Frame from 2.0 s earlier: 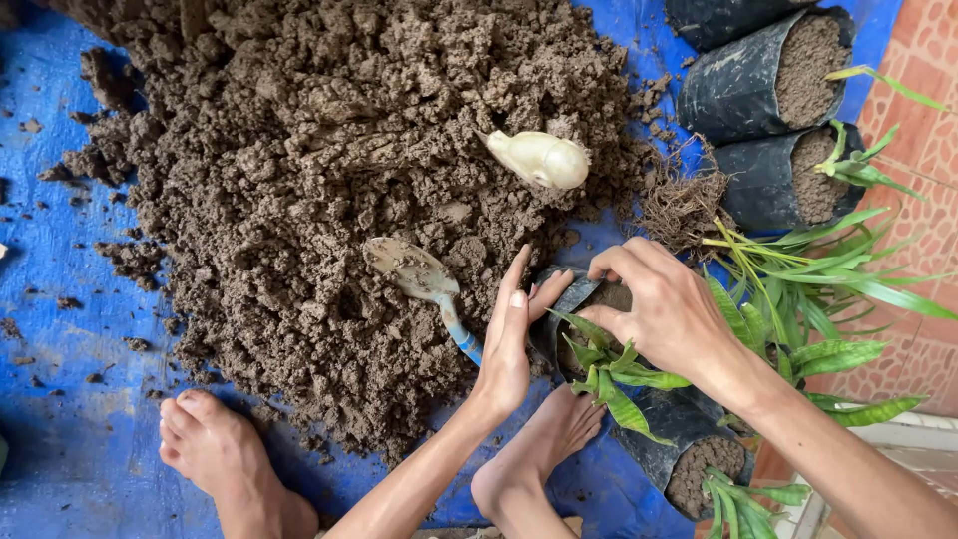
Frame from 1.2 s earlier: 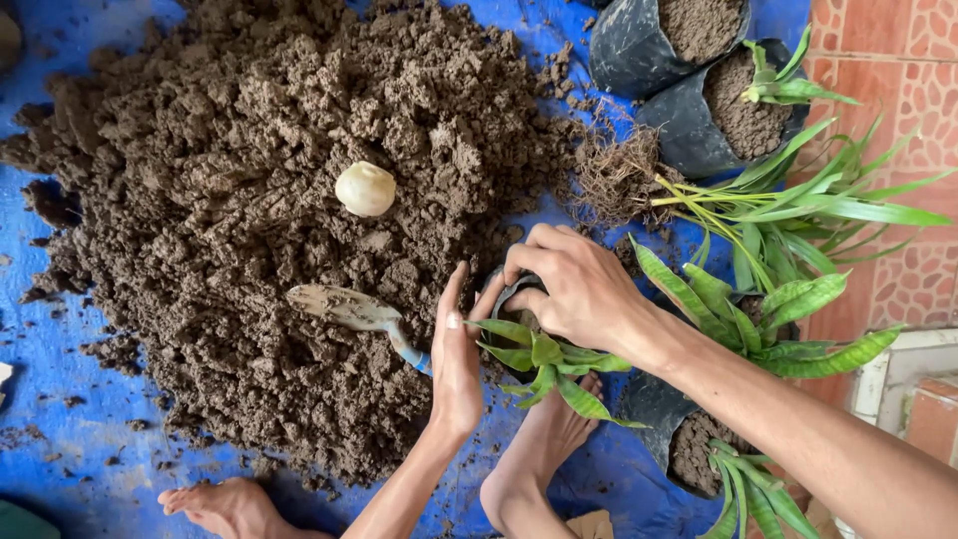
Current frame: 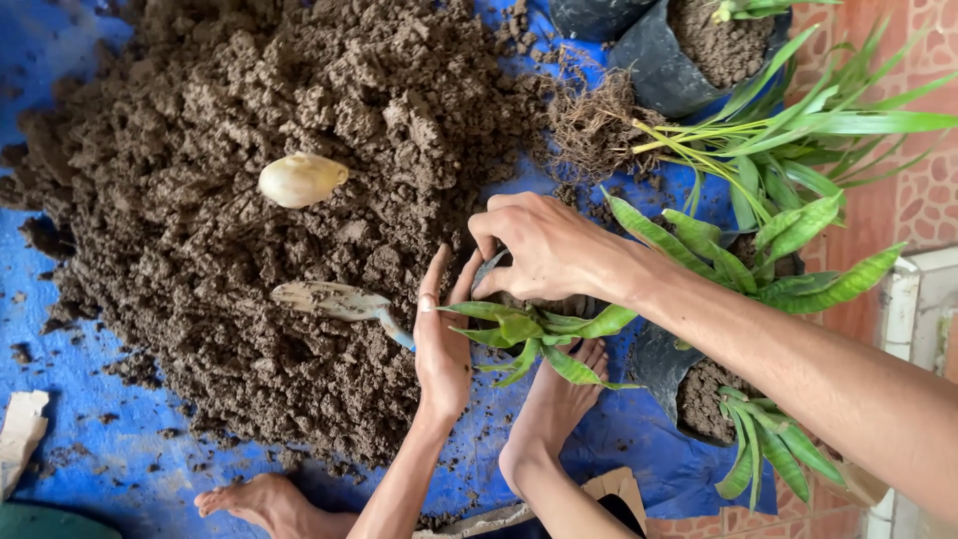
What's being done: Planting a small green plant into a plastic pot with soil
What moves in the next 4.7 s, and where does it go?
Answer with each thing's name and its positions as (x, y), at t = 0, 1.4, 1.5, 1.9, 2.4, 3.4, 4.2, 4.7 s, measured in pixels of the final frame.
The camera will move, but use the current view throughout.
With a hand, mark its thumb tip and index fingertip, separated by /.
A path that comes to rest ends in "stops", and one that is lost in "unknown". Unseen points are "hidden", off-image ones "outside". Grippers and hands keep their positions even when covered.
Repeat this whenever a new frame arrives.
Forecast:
black plastic pot with soil and a small green plant: (527, 304) (546, 288) (545, 287) (542, 281) (551, 286) (541, 314) (557, 285) (551, 284)
left hand: (426, 299)/(448, 243) (419, 272)/(453, 223) (422, 269)/(451, 223) (428, 266)/(460, 223) (426, 267)/(460, 225) (517, 178)/(585, 232) (599, 199)/(596, 275) (591, 190)/(581, 260)
right hand: (482, 290)/(500, 262) (507, 267)/(502, 249) (525, 291)/(499, 240) (537, 279)/(507, 219) (530, 276)/(518, 237) (663, 449)/(669, 413) (481, 355)/(465, 321) (514, 331)/(491, 319)

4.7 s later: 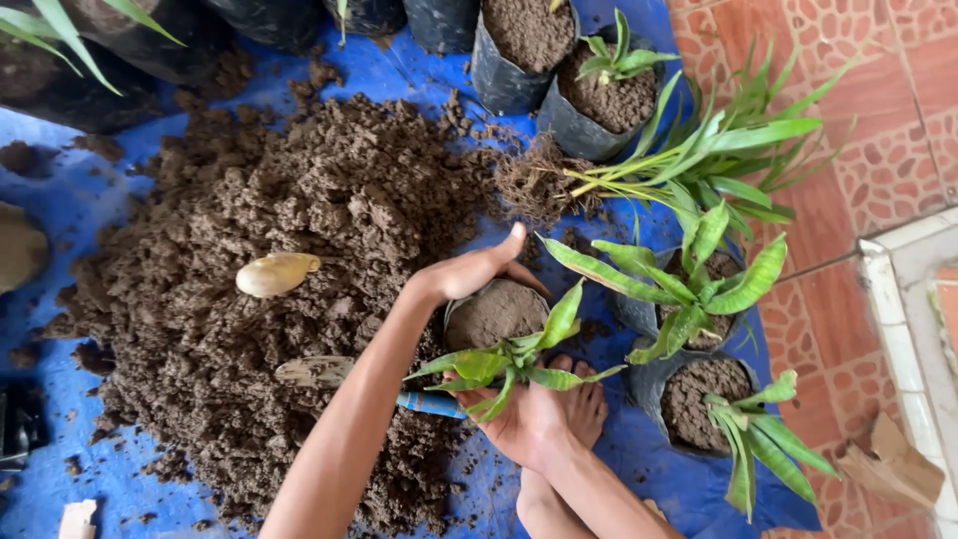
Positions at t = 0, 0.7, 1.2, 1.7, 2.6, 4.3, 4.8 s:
black plastic pot with soil and a small green plant: (497, 326) (492, 333) (488, 336) (478, 337) (472, 342) stops
left hand: (505, 242)/(533, 302) (430, 262)/(482, 271) (396, 270)/(476, 269) (384, 262)/(488, 261) (389, 310)/(406, 290) (373, 323)/(391, 302) (387, 318)/(406, 286)
right hand: (491, 378)/(470, 370) (582, 347)/(535, 342) (594, 305)/(533, 291) (545, 364)/(519, 338) (485, 411)/(484, 379) (491, 394)/(485, 385) (542, 389)/(548, 359)

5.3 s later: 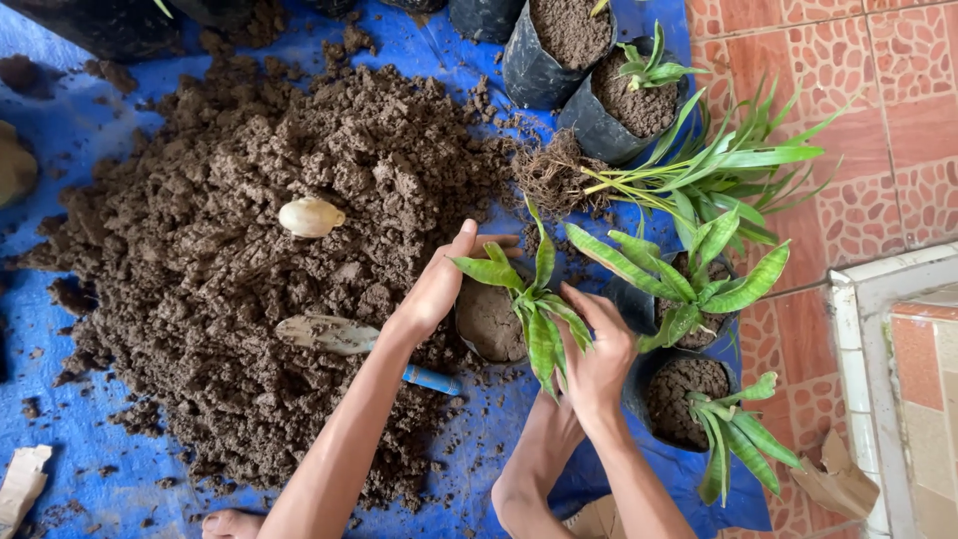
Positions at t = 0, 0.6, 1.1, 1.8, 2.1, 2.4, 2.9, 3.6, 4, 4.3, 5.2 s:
left hand: (473, 223)/(516, 241) (516, 261)/(528, 259) (512, 229)/(533, 249) (505, 219)/(535, 233) (499, 220)/(533, 234) (492, 218)/(528, 229) (479, 222)/(515, 219) (477, 230)/(513, 220) (476, 273)/(489, 250) (492, 274)/(502, 256) (517, 267)/(514, 257)
right hand: (551, 313)/(560, 287) (545, 316)/(557, 292) (542, 306)/(542, 277) (538, 281)/(540, 272) (539, 279)/(539, 278) (538, 276)/(538, 276) (536, 281)/(536, 275) (528, 272)/(529, 262) (532, 273)/(531, 267) (525, 269)/(528, 264) (535, 280)/(530, 283)

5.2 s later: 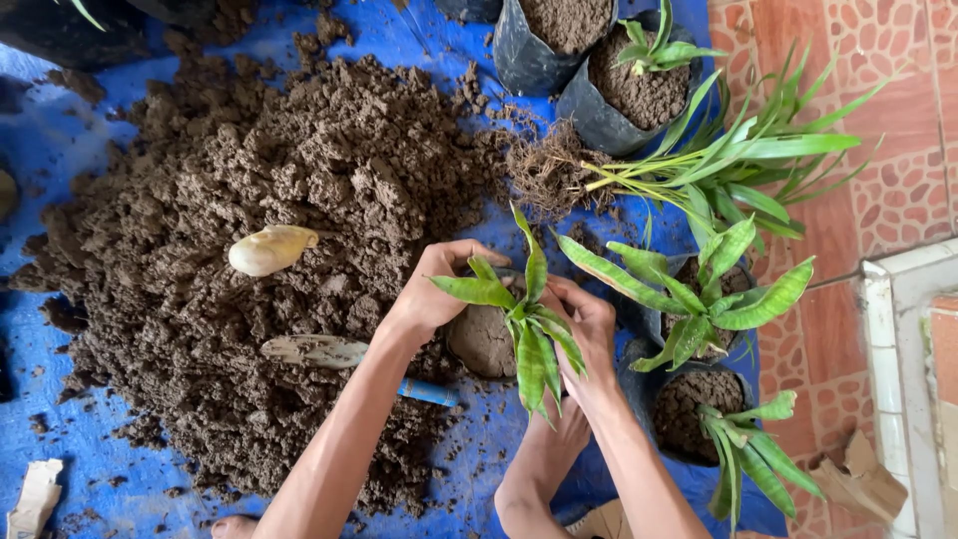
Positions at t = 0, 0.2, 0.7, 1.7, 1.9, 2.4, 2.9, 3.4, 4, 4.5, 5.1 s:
left hand: (508, 279)/(506, 266) (513, 282)/(506, 266) (494, 293)/(501, 266) (513, 329)/(510, 284) (509, 334)/(509, 288) (498, 299)/(509, 267) (485, 306)/(489, 269) (499, 292)/(494, 271) (512, 290)/(511, 270) (506, 279)/(513, 267) (487, 301)/(495, 265)
right hand: (528, 291)/(524, 293) (529, 287)/(523, 292) (525, 304)/(525, 280) (535, 316)/(546, 291) (532, 319)/(541, 283) (525, 320)/(535, 287) (483, 329)/(526, 284) (508, 321)/(525, 289) (518, 317)/(518, 288) (518, 290)/(514, 279) (524, 322)/(522, 289)

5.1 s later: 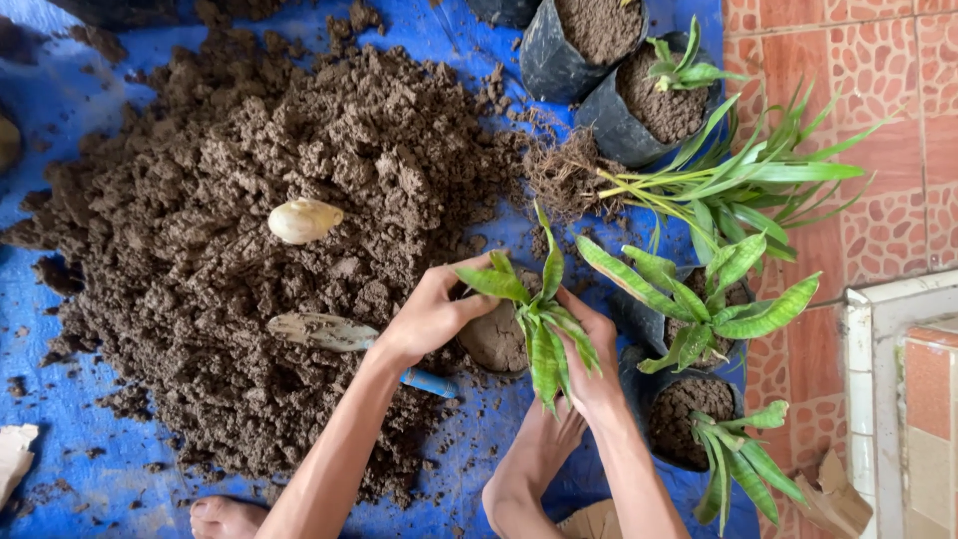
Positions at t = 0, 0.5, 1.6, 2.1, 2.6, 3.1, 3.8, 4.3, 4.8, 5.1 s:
black plastic pot with soil and a small green plant: (506, 322) (510, 317) (517, 320) (524, 319) (498, 322) (496, 315) (496, 315) (496, 315) (507, 307) (517, 304)
left hand: (507, 295)/(514, 262) (502, 310)/(498, 260) (493, 309)/(494, 262) (511, 357)/(481, 247) (446, 306)/(432, 249) (370, 288)/(377, 262) (417, 287)/(422, 259) (404, 302)/(408, 270) (501, 338)/(448, 246) (521, 344)/(463, 243)
right hand: (534, 321)/(534, 289) (537, 317)/(528, 290) (500, 320)/(541, 276) (566, 351)/(549, 317) (539, 387)/(545, 364) (472, 379)/(468, 342) (470, 377)/(467, 356) (481, 405)/(478, 391) (530, 403)/(541, 373) (547, 388)/(567, 355)

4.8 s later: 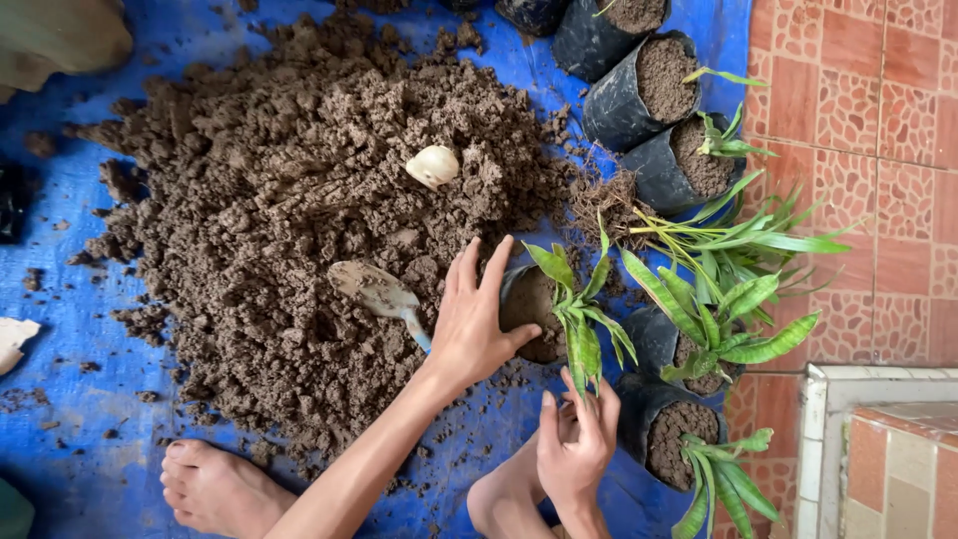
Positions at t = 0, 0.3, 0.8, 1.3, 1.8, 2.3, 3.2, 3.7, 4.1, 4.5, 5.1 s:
left hand: (532, 336)/(508, 242) (547, 346)/(516, 245) (559, 340)/(515, 240) (549, 346)/(520, 238) (542, 359)/(502, 246) (525, 330)/(504, 231) (536, 364)/(522, 237) (541, 358)/(528, 234) (551, 338)/(515, 222) (552, 338)/(518, 231) (552, 352)/(493, 246)
right hand: (546, 402)/(562, 375) (559, 394)/(579, 368) (573, 395)/(592, 362) (597, 355)/(588, 341) (572, 352)/(564, 350) (578, 351)/(568, 357) (581, 350)/(570, 353) (579, 350)/(569, 355) (576, 356)/(575, 348) (578, 358)/(564, 359) (588, 342)/(556, 328)

